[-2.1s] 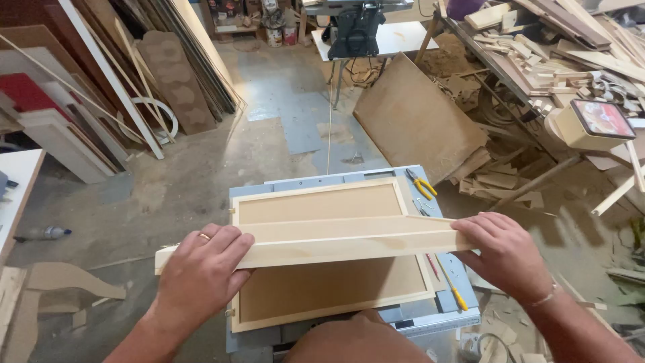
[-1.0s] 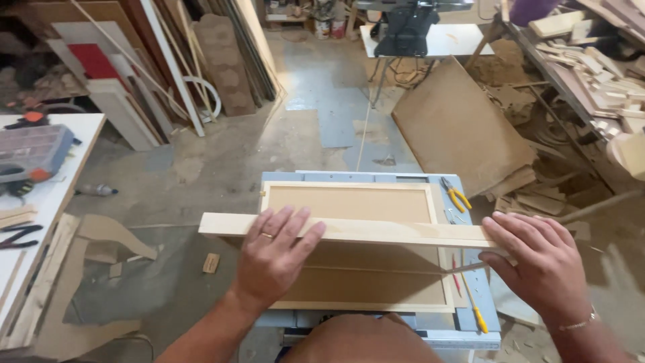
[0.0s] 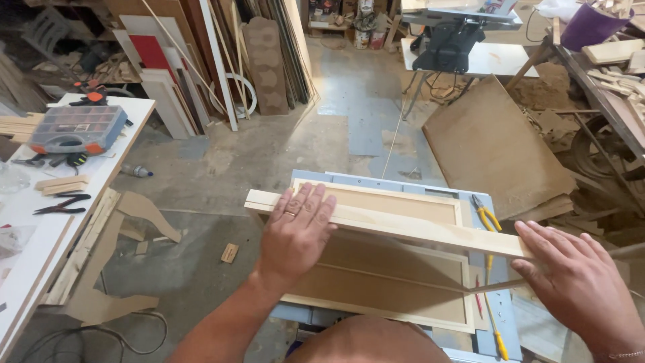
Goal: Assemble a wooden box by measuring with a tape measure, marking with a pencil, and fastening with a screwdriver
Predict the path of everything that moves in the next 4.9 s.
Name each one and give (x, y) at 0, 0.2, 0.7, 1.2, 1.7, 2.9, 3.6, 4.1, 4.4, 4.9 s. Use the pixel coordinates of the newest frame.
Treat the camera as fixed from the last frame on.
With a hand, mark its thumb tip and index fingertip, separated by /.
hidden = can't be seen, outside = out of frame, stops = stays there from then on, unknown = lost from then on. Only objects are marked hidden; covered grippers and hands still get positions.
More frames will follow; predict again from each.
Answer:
hinged wooden box with clear lid: (378, 240) (378, 240) (403, 249) (417, 244) (407, 242) (425, 241) (420, 238) (427, 239) stops
black and yellow tape measure: hidden hidden hidden hidden hidden (436, 298) (483, 217) (491, 218) (478, 226) (405, 213)
left hand: (337, 222)/(335, 195) (293, 220)/(284, 201) (370, 236)/(375, 223) (409, 231)/(430, 223) (412, 234)/(425, 221) (436, 253)/(443, 225) (479, 240)/(484, 185) (497, 239)/(494, 194) (475, 249)/(493, 202) (416, 236)/(415, 195)
right hand: (518, 266)/(520, 226) (520, 270)/(521, 230) (462, 260)/(469, 226) (489, 251)/(504, 229) (354, 329)/(340, 324) (423, 313)/(448, 276) (500, 215)/(471, 206) (505, 215)/(488, 189) (495, 217)/(497, 211) (616, 225)/(599, 234)

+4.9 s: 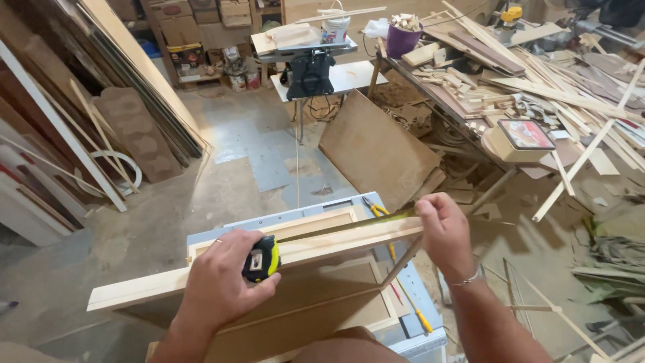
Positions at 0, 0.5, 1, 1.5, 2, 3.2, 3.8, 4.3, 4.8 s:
hinged wooden box with clear lid: (287, 272) (284, 274) (273, 282) (267, 284) (267, 283) (286, 285) (271, 283) (266, 281) (262, 282)
black and yellow tape measure: (261, 259) (232, 275) (198, 278) (181, 291) (184, 292) (161, 299) (162, 297) (167, 294) (161, 296)
red pencil: (396, 292) (396, 292) (396, 292) (396, 292) (396, 292) (396, 292) (441, 264) (508, 221) (362, 246)
left hand: (275, 277)/(262, 240) (244, 287)/(237, 258) (206, 280)/(212, 264) (185, 292)/(189, 276) (214, 298)/(194, 273) (190, 302)/(169, 280) (189, 300)/(167, 272) (196, 296)/(171, 280) (189, 296)/(161, 283)
right hand: (422, 202)/(417, 212) (433, 215)/(433, 230) (431, 219)/(429, 231) (428, 219)/(411, 222) (427, 219)/(413, 222) (401, 276)/(404, 279) (396, 293)/(393, 291) (491, 223)/(491, 217) (329, 254)/(322, 254)

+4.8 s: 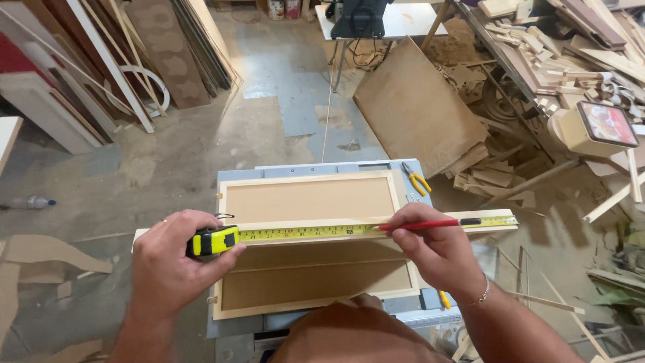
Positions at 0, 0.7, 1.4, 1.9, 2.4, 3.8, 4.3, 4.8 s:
hinged wooden box with clear lid: (321, 246) (320, 242) (322, 242) (321, 243) (326, 240) (307, 250) (340, 252) (369, 242)
black and yellow tape measure: (214, 241) (214, 237) (215, 236) (214, 237) (216, 237) (297, 313) (280, 293) (280, 293)
red pencil: (427, 224) (405, 230) (404, 235) (403, 235) (430, 230) (379, 238) (387, 240) (454, 330)
left hand: (241, 245)/(214, 227) (243, 241)/(215, 222) (242, 242)/(217, 222) (242, 241)/(217, 223) (246, 249)/(217, 223) (307, 318)/(293, 306) (261, 282)/(254, 280) (317, 239)/(320, 222)
right hand: (397, 229)/(388, 228) (376, 232)/(364, 234) (373, 236)/(363, 238) (372, 235)/(364, 239) (406, 224)/(411, 209) (362, 223)/(356, 223) (375, 230)/(365, 225) (424, 331)/(418, 321)

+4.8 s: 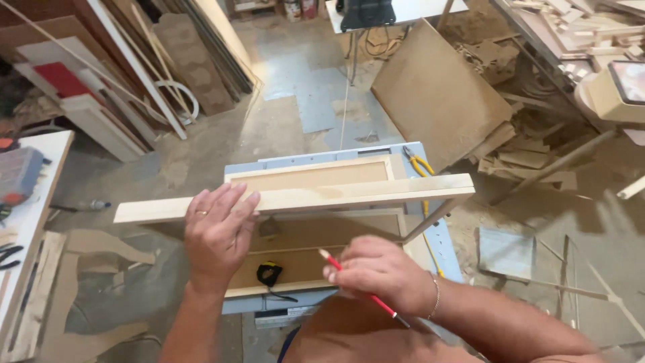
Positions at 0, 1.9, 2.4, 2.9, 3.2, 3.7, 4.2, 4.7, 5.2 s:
hinged wooden box with clear lid: (307, 214) (331, 238) (329, 235) (328, 233) (336, 225) (348, 202) (303, 202) (257, 209) (236, 216)
black and yellow tape measure: (268, 273) (448, 192) (399, 164) stops
red pencil: (365, 289) (456, 183) (429, 198) (406, 211) (406, 211) hidden hidden hidden hidden
yellow screwdriver: hidden (456, 264) (456, 264) (456, 264) (456, 264) (453, 258) (577, 198) (312, 165) (152, 140)
left hand: (254, 210)/(258, 195) (300, 267)/(296, 228) unknown
right hand: (336, 290)/(333, 282) (443, 196)/(454, 190) (403, 166)/(408, 165) (436, 211)/(432, 209) (472, 232)/(470, 239) (449, 278)/(453, 282) (597, 222)/(606, 217) (413, 170)/(424, 150) (277, 134)/(289, 118)

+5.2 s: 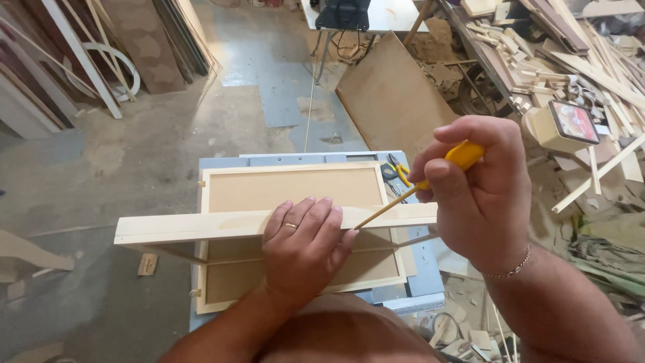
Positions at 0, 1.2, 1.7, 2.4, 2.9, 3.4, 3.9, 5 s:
hinged wooden box with clear lid: (297, 234) (282, 234) (282, 233) (282, 234) (282, 233) (279, 231) (278, 230) (343, 232)
yellow screwdriver: (435, 176) (403, 183) (401, 182) (398, 192) (396, 196) (379, 207) (369, 194) (535, 266)
left hand: (355, 228)/(339, 214) (344, 229)/(334, 215) (344, 229)/(333, 215) (343, 228)/(333, 215) (342, 225)/(332, 216) (348, 227)/(332, 213) (345, 226)/(332, 213) (360, 229)/(341, 218)
right hand: (439, 159)/(449, 141) (432, 156)/(444, 143) (429, 158)/(442, 142) (424, 168)/(436, 154) (420, 172)/(434, 158) (410, 182)/(425, 177) (398, 171)/(415, 164) (543, 239)/(539, 236)

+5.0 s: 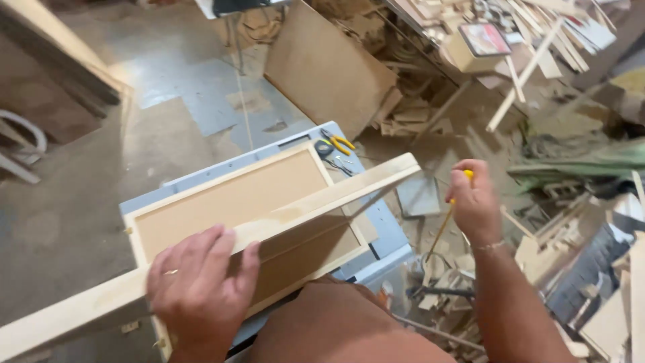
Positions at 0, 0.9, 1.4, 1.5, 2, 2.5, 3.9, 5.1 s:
hinged wooden box with clear lid: (237, 250) hidden hidden hidden (267, 263) (275, 203) (249, 219) (253, 205)
yellow screwdriver: (453, 205) (370, 227) stops
small brass latch: hidden hidden hidden hidden hidden (363, 82) hidden (246, 214)
right hand: (457, 174)/(455, 171) (368, 235)/(370, 228) (366, 169)/(370, 170) (357, 158)/(365, 156) (357, 160)/(365, 163) (371, 88)/(373, 89) (428, 114)/(418, 124) (392, 190)/(393, 188)

